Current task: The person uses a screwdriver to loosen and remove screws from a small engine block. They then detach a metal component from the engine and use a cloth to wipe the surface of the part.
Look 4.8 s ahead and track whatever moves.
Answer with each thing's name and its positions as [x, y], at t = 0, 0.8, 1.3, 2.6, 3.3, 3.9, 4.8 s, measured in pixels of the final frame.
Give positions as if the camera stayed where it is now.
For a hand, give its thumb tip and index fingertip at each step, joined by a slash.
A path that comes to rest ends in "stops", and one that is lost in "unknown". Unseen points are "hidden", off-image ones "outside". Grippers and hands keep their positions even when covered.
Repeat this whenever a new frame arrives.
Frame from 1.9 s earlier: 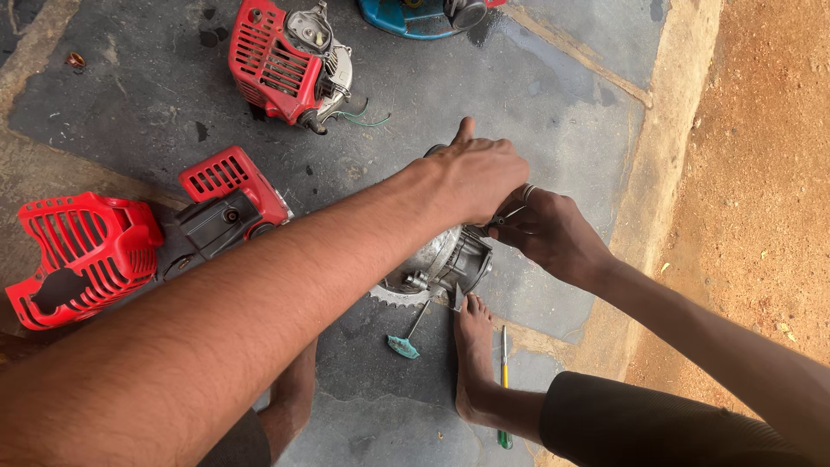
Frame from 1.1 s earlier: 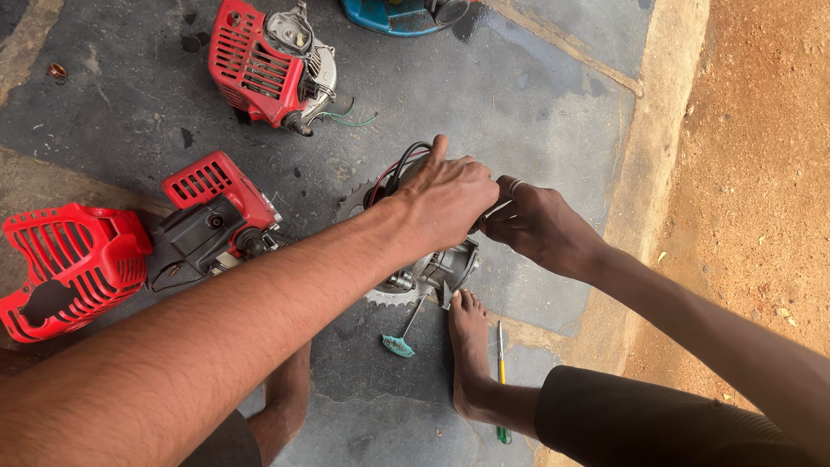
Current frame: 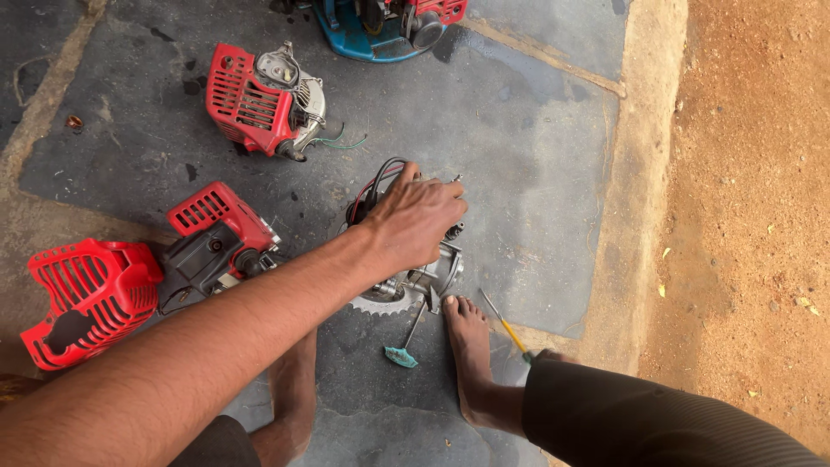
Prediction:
green-handled screwdriver with yellow shaft: [521, 346] [565, 188] [553, 179] [532, 178] [526, 172] [539, 178] [540, 184]
left hand: [423, 224]/[437, 221] [434, 224]/[453, 221] stops
right hand: [444, 331]/[441, 333] [625, 172]/[639, 143] [613, 165]/[627, 137] [591, 129]/[598, 117] [586, 146]/[591, 118] [580, 141]/[597, 124] [579, 148]/[589, 136]

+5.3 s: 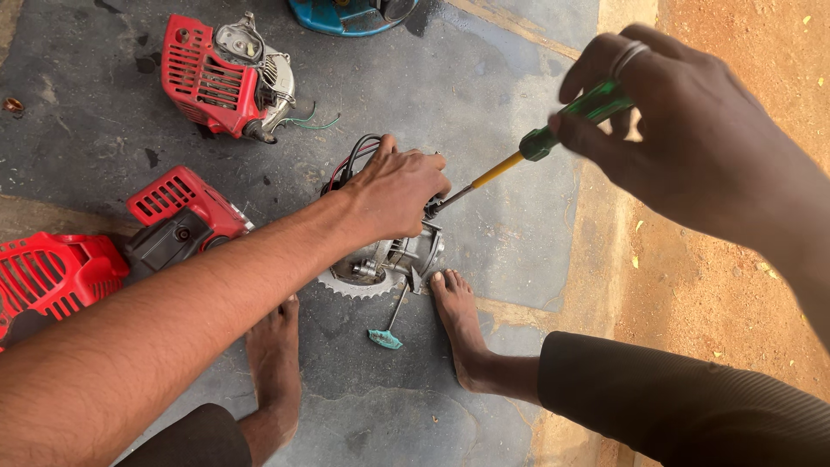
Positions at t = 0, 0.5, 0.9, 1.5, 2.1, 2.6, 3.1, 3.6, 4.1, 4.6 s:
green-handled screwdriver with yellow shaft: [527, 150] [522, 157] [528, 160] [523, 144] [521, 162] [520, 157] [521, 157] [517, 159] [541, 184] [533, 160]
right hand: [559, 125]/[578, 105] [566, 101]/[575, 91] [570, 120]/[567, 95] [578, 134]/[571, 104] [558, 120]/[561, 83] [569, 130]/[575, 89] [567, 110]/[581, 87] [572, 120]/[593, 105] [548, 115]/[563, 97] [573, 126]/[568, 97]

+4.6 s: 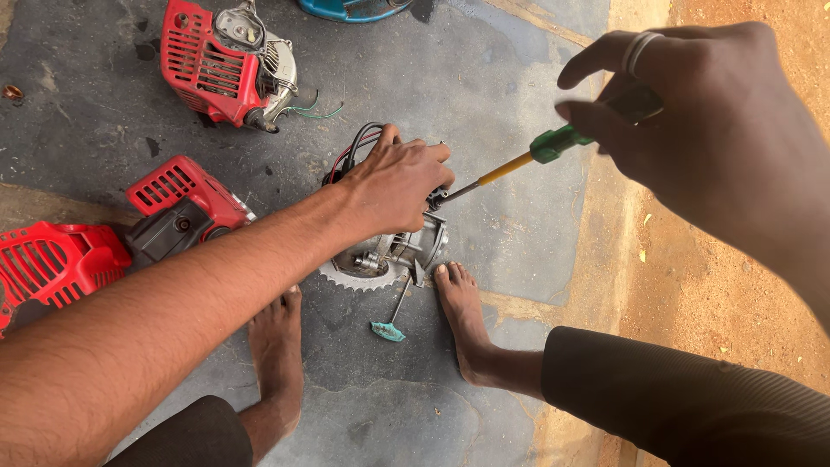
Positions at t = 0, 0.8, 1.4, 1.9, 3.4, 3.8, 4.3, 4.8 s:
green-handled screwdriver with yellow shaft: [537, 152] [531, 160] [530, 150] [534, 155] [540, 116] [520, 121] [509, 128] [500, 133]
left hand: [409, 196]/[435, 195] [413, 200]/[434, 193] [413, 202]/[435, 195] [411, 199]/[434, 193] [444, 188]/[456, 149] [449, 173]/[437, 172] [438, 182]/[429, 177] [436, 183]/[426, 183]
right hand: [578, 116]/[573, 86] [561, 144]/[558, 104] [583, 125]/[577, 97] [572, 132]/[562, 90] [596, 101]/[611, 71] [579, 110]/[552, 78] [567, 117]/[539, 89] [540, 121]/[576, 89]

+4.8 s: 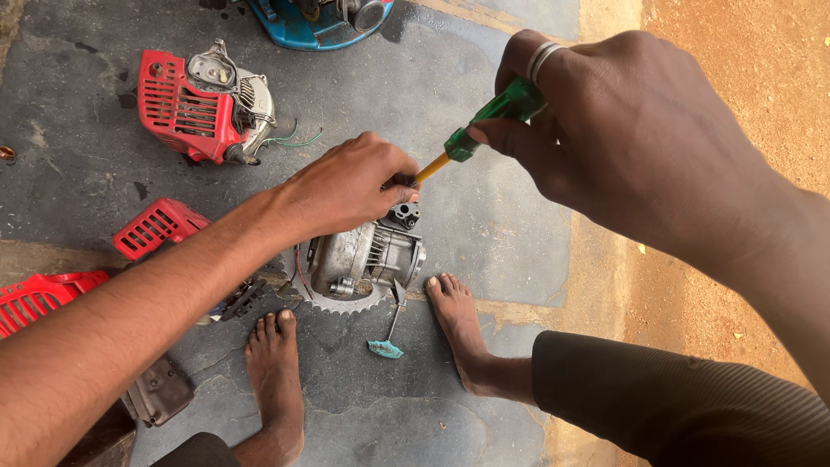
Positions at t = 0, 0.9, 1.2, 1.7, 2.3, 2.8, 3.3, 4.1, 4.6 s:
green-handled screwdriver with yellow shaft: [453, 150] [447, 150] [450, 153] [445, 156] [447, 156] [446, 145] [440, 147] [443, 145] [435, 159]
left hand: [411, 198]/[403, 198] [444, 187]/[429, 180] [429, 179]/[434, 171] [435, 187]/[424, 176] [431, 185]/[424, 177] [412, 177]/[435, 172] [408, 181]/[409, 182] [403, 179]/[419, 173] [418, 184]/[404, 177]
right hand: [489, 135]/[521, 101] [481, 113]/[539, 108] [480, 142]/[519, 77] [461, 91]/[558, 127] [462, 128]/[516, 124] [479, 136]/[475, 97] [432, 153]/[483, 79] [468, 146]/[462, 79] [440, 117]/[521, 128]

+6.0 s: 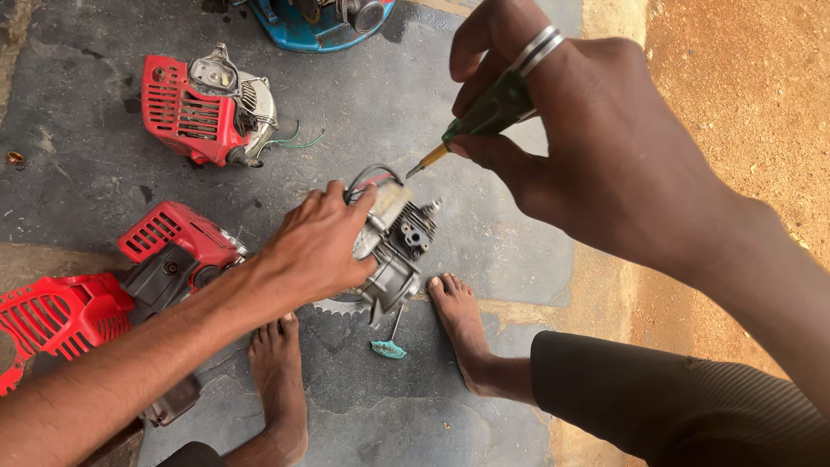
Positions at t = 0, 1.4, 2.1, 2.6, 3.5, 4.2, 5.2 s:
green-handled screwdriver with yellow shaft: [453, 139] [449, 253] [444, 257] [456, 286] [450, 303] [472, 286] [456, 284]
bare metal engine block: [381, 248] [369, 272] [370, 273] [372, 273] [372, 271] [374, 267] [380, 264]
left hand: [365, 264]/[362, 194] [379, 336]/[423, 241] [380, 335]/[422, 241] [386, 336]/[418, 227] [391, 331]/[417, 224] [392, 327]/[416, 223] [403, 320]/[419, 224]
right hand: [460, 143]/[472, 72] [466, 269]/[482, 229] [462, 274]/[475, 235] [478, 351]/[492, 300] [520, 355]/[485, 316] [549, 321]/[559, 292] [512, 305]/[505, 299]

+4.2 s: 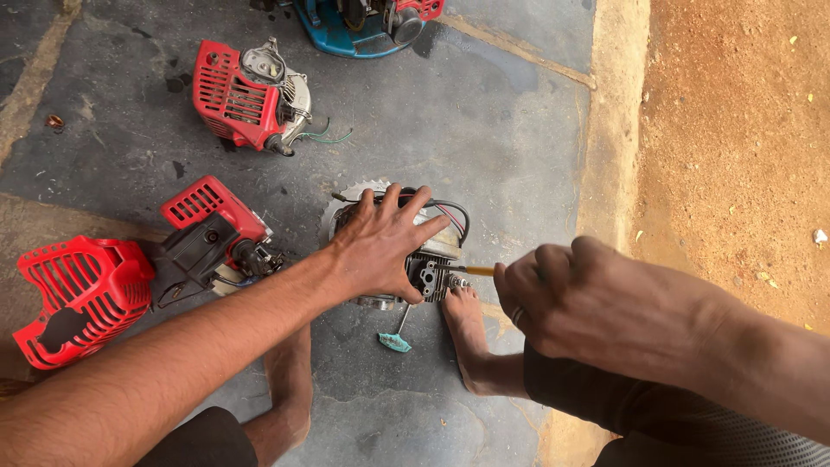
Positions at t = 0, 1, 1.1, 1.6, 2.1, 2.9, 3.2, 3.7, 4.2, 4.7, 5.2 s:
green-handled screwdriver with yellow shaft: [498, 272] [488, 266] [491, 268] [497, 265] [510, 278] [508, 296] [503, 291] [487, 293] [483, 290] [488, 295] [478, 295]
left hand: [411, 310]/[442, 215] [422, 305]/[446, 216] [423, 305]/[443, 216] [421, 305]/[443, 212] [409, 305]/[444, 210] [410, 307]/[442, 211] [410, 307]/[441, 212] [411, 305]/[439, 211] [424, 304]/[440, 208] [429, 305]/[441, 208] [421, 302]/[439, 207]
right hand: [567, 307]/[577, 282] [540, 287]/[531, 283] [528, 289]/[522, 285] [519, 272]/[538, 288] [544, 311]/[554, 296] [561, 350]/[532, 294] [556, 343]/[520, 289] [550, 314]/[476, 326] [535, 319]/[490, 294] [545, 337]/[516, 293] [519, 355]/[512, 317]

